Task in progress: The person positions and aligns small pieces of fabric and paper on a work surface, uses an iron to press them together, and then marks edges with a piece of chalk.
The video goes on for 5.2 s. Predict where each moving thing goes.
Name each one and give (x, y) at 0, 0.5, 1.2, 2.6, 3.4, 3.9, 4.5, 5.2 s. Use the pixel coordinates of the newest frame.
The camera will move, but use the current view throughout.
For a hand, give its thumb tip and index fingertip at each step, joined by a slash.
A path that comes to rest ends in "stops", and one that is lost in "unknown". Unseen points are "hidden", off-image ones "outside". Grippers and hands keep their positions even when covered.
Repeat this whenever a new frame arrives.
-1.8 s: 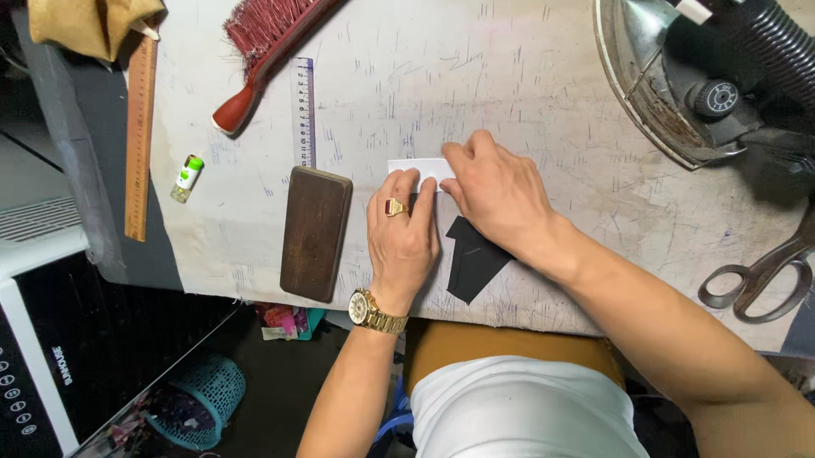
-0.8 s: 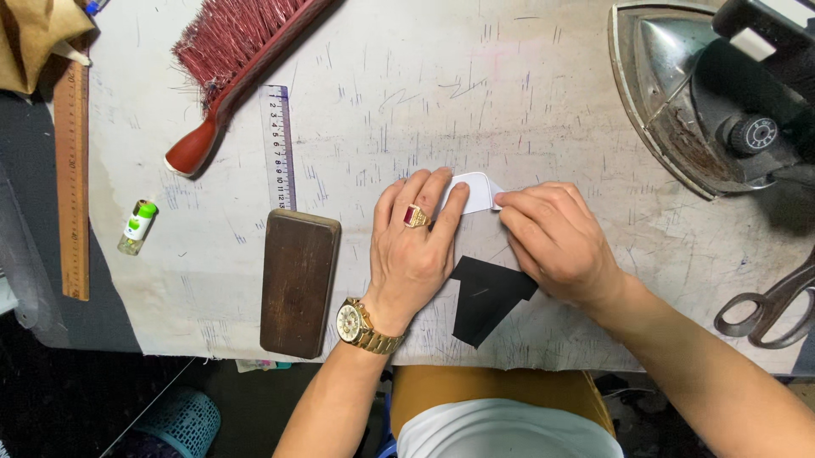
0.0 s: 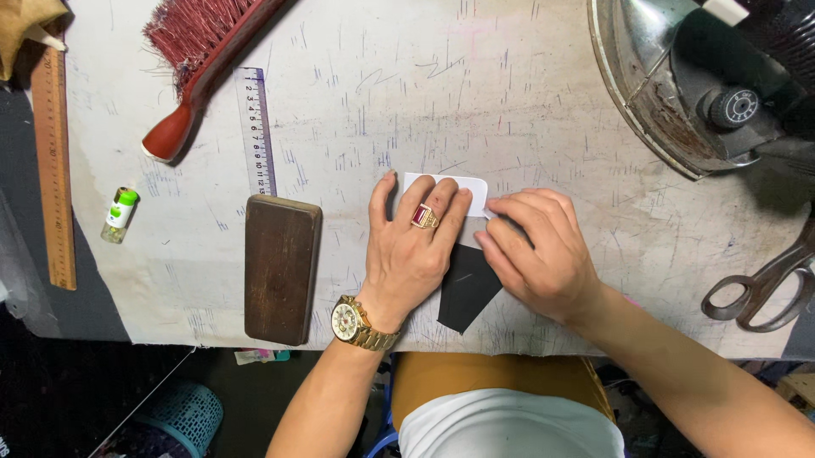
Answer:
black pattern piece: (467, 286) (467, 286) (467, 286) (453, 249) (445, 213) (451, 210) stops
left hand: (452, 211)/(468, 193) (449, 216)/(465, 198) (443, 213)/(473, 191) (442, 213)/(440, 215) (473, 244)/(472, 210) (472, 246)/(477, 208) (469, 250)/(476, 214) (460, 247)/(471, 213)
right hand: (482, 230)/(486, 224) (489, 230)/(488, 228) (484, 237)/(482, 231) (495, 221)/(476, 209) (493, 219)/(472, 200) (494, 214)/(474, 196) (497, 202)/(481, 182) (492, 202)/(484, 180)

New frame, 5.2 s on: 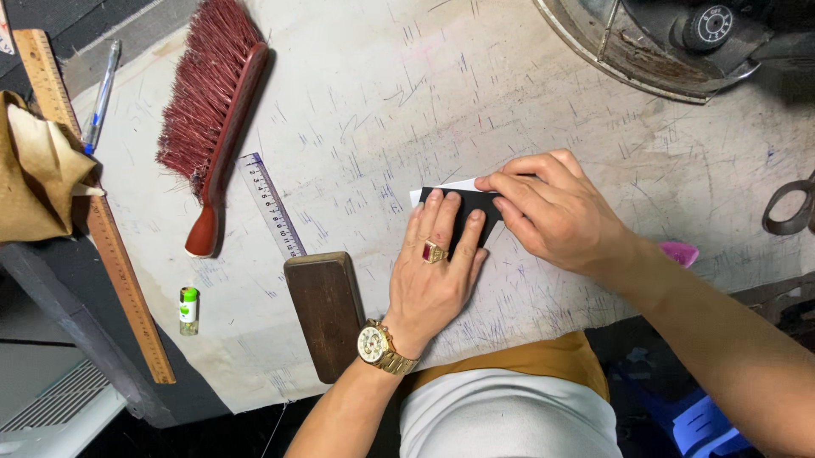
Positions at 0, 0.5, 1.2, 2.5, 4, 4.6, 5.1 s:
black pattern piece: (460, 214) (457, 208) (466, 209) (465, 210) (463, 210) (465, 209) (474, 225)
left hand: (483, 247)/(481, 213) (486, 247)/(489, 218) (491, 243)/(486, 206) (491, 235)/(490, 201) (488, 234)/(486, 203) (488, 233)/(486, 201) (465, 243)/(463, 214)
right hand: (497, 196)/(482, 179) (491, 199)/(484, 181) (495, 195)/(491, 175) (512, 207)/(516, 214) (502, 221)/(507, 225) (501, 224)/(500, 223) (491, 252)/(497, 239)

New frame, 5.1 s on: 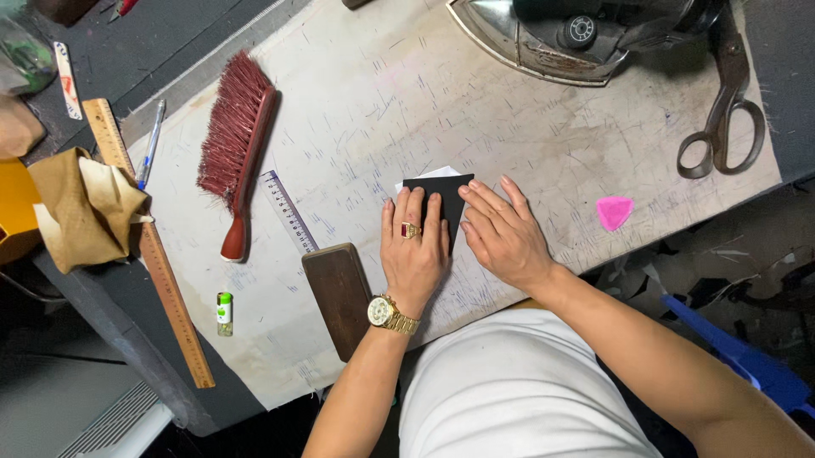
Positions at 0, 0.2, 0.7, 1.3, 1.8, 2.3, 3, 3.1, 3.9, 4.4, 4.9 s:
left hand: (441, 219)/(435, 195) (440, 218)/(435, 193) (440, 216)/(435, 189) (441, 220)/(439, 192) (443, 221)/(443, 192) (454, 217)/(450, 184) (452, 212)/(447, 184) (452, 210)/(447, 185) (457, 211)/(447, 181) (454, 209)/(447, 185) (456, 203)/(452, 185)
right hand: (461, 221)/(464, 211) (461, 221)/(464, 210) (459, 218)/(461, 209) (458, 218)/(461, 211) (460, 218)/(463, 211) (460, 217)/(461, 210) (462, 191)/(449, 184) (461, 192)/(446, 184) (467, 207)/(463, 201) (470, 220)/(466, 205) (491, 220)/(488, 209)

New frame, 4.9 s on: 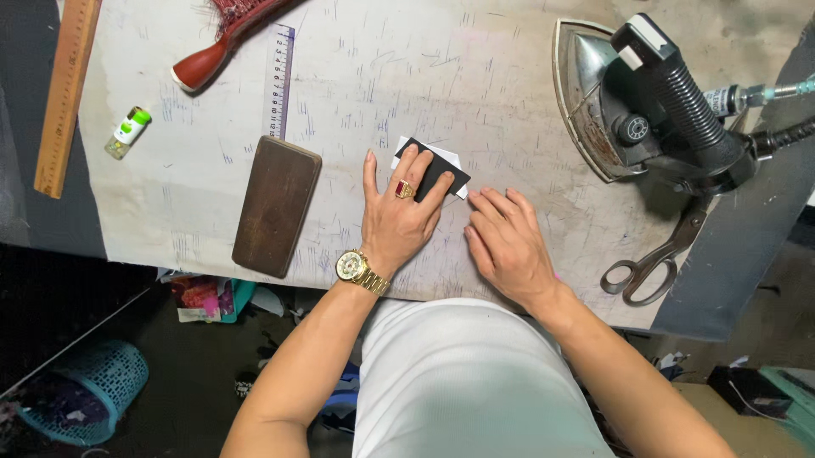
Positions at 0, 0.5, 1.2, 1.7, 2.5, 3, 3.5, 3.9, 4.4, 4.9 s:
white fabric strip: (443, 155) (443, 155) (443, 155) (441, 155) (436, 158) (437, 162) (436, 166) (428, 164) (424, 161) (419, 164)
black pattern piece: (433, 172) (432, 170) (433, 170) (428, 166) (300, 32) stops
steam iron: (641, 108) (641, 108) (641, 108) (641, 108) (641, 108) (641, 108) (641, 108) (496, 255) (480, 253) (502, 252)
left hand: (443, 193)/(451, 176) (448, 186)/(452, 174) (454, 187)/(449, 175) (450, 186)/(448, 175) (438, 185)/(450, 171) (428, 183)/(446, 174) (427, 191)/(444, 176) (424, 191)/(442, 176) (424, 193)/(443, 176) (309, 228)/(272, 193)
right hand: (462, 227)/(466, 217) (454, 219)/(460, 209) (468, 205)/(474, 198) (454, 211)/(457, 203) (457, 204)/(462, 198) (574, 171)/(595, 181) (609, 185)/(658, 166) (512, 210)/(531, 193) (490, 218)/(517, 205) (493, 222)/(519, 209)

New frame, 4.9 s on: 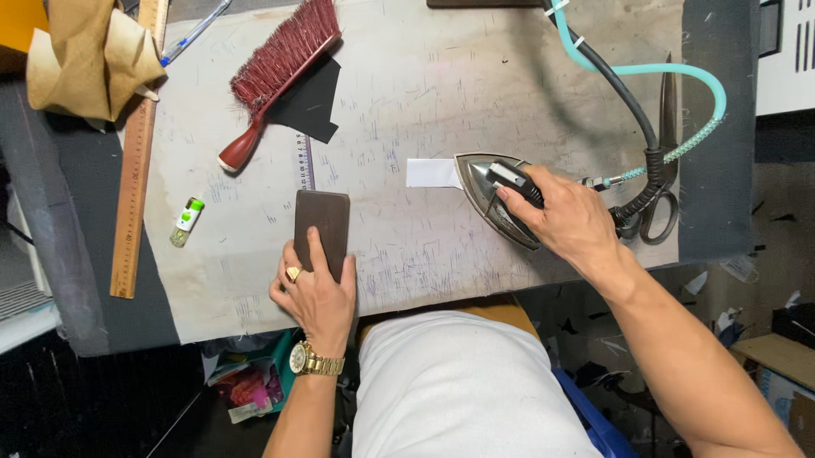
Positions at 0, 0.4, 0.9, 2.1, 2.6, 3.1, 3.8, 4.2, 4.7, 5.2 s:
white fabric strip: (434, 173) (434, 173) (434, 173) (434, 173) (434, 173) (434, 173) (434, 173) (434, 167) (448, 187) (437, 198)
narrow dark wooden block: (321, 247) (424, 215) (420, 212) (423, 214) (418, 210) (418, 208) (328, 245) stops
wide dark wooden block: (484, 3) (484, 3) (484, 3) hidden (475, 161) (476, 168) (448, 77) stops
steam iron: (520, 201) (518, 201) (519, 195) (583, 113) stops
left hand: (349, 257)/(313, 232) (423, 239)/(426, 208) (420, 237)/(422, 207) (431, 236)/(423, 207) (425, 235)/(420, 206) (424, 235)/(420, 205) (405, 229)/(406, 212) (438, 196)/(434, 167) (446, 198)/(437, 209) (411, 215)/(412, 210)

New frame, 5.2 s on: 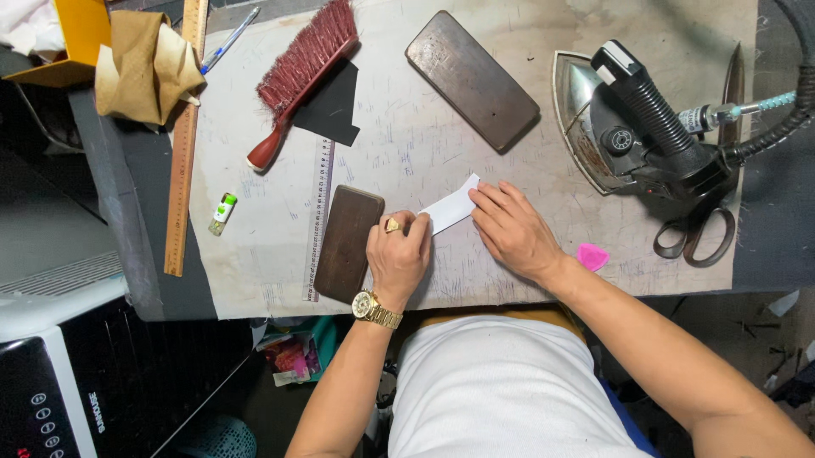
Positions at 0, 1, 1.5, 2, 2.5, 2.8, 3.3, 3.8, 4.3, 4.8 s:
narrow dark wooden block: (348, 244) (260, 251) stops
wide dark wooden block: (472, 81) (472, 81) (472, 81) (472, 81) (472, 81) (472, 81) (472, 81) (484, 76) (332, 105) (312, 294)
steam iron: (628, 127) (628, 127) (628, 127) (628, 127) (628, 127) (628, 127) (628, 127) (621, 106) (575, 140) (462, 212)
scorched tan pressing cloth: (146, 69) (146, 69) (113, 48) (246, 295) (383, 330) (409, 357) (420, 257) (429, 229) stops
left hand: (425, 222)/(425, 217) (252, 237)/(245, 229) (19, 46)/(46, 53) (83, 306)/(152, 287) (362, 416)/(348, 418) (396, 413)/(391, 407) (336, 212)/(329, 211) (446, 99)/(482, 27) (359, 160)/(292, 121) (341, 318)/(285, 303)
right hand: (474, 220)/(468, 208) (644, 162)/(642, 155) unknown

